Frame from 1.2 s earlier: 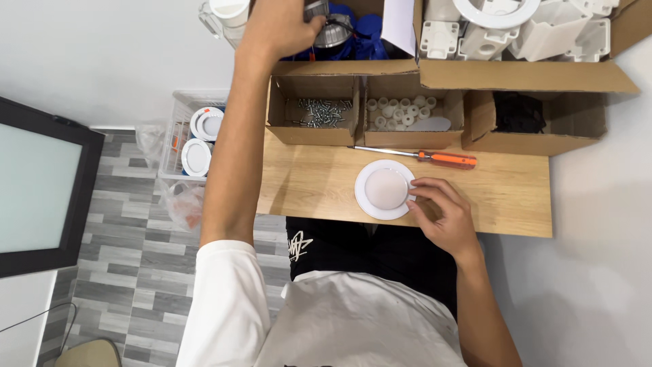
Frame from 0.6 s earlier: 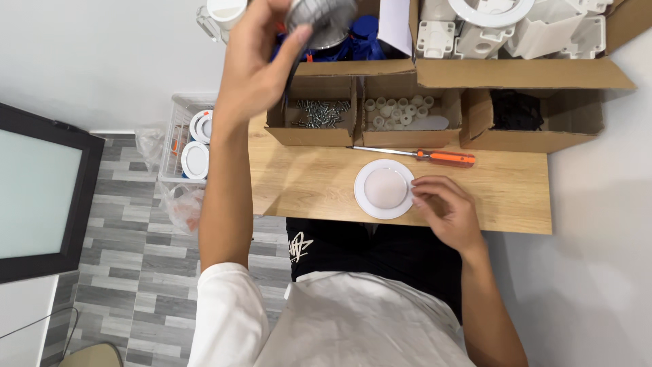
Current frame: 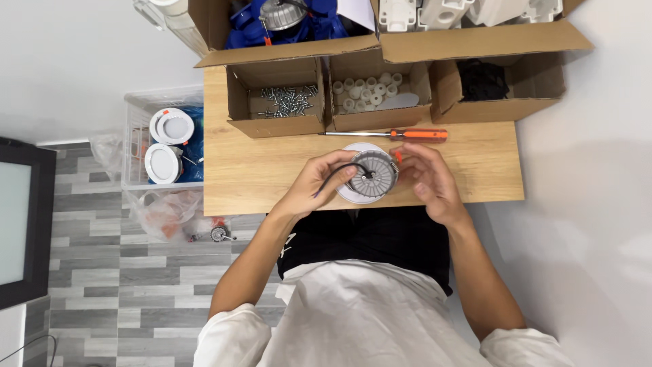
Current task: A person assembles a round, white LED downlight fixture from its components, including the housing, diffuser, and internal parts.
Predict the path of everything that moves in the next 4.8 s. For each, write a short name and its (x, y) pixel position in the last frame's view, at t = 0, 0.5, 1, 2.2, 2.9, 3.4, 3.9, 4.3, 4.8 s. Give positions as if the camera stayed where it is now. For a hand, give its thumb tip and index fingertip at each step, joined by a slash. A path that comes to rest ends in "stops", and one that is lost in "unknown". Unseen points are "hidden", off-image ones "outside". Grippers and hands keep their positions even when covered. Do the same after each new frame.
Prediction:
left hand: (358, 172)/(369, 156) (365, 189)/(361, 151) (360, 202)/(360, 157) (357, 200)/(360, 159) (358, 200)/(360, 159) (360, 201)/(359, 160) (358, 202)/(359, 161) (347, 213)/(342, 163) (355, 205)/(370, 161)
right hand: (417, 191)/(408, 149) (381, 184)/(382, 158) (376, 181)/(375, 157) (376, 181)/(375, 159) (376, 181)/(375, 159) (368, 197)/(373, 156) stops

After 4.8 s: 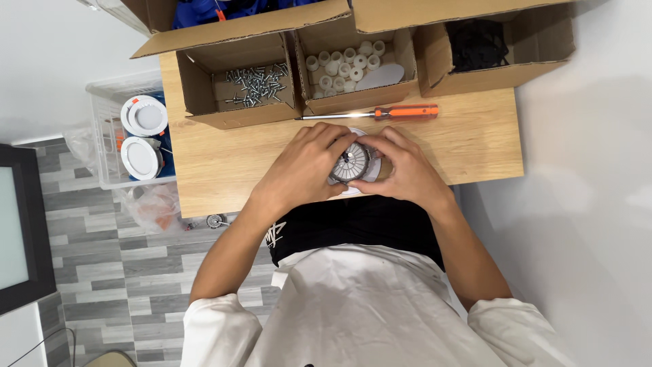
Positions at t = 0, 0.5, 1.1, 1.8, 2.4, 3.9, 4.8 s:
gray finned metal light housing with black wire and orange clips: (348, 161) (348, 161) (349, 168) (354, 202) (354, 205) hidden (340, 185)
round white downlight trim with diffuser: (350, 160) (351, 161) (357, 165) (374, 201) (375, 205) (351, 184) (344, 200)
left hand: (341, 196)/(353, 147) (343, 193)/(355, 145) (349, 200)/(359, 151) (365, 241)/(362, 176) (367, 244)/(360, 181) (328, 194)/(333, 173) (332, 206)/(328, 181)
right hand: (354, 189)/(357, 144) (355, 190)/(358, 145) (358, 201)/(366, 148) (361, 255)/(369, 158) (367, 259)/(364, 162) (350, 235)/(375, 144) (359, 198)/(361, 167)

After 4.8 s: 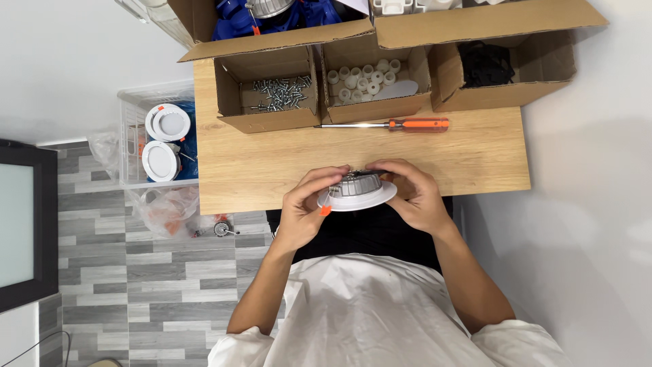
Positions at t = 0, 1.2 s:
round white downlight trim with diffuser: (358, 200) (104, 154)
left hand: (346, 204)/(344, 180) (85, 177)/(91, 159)

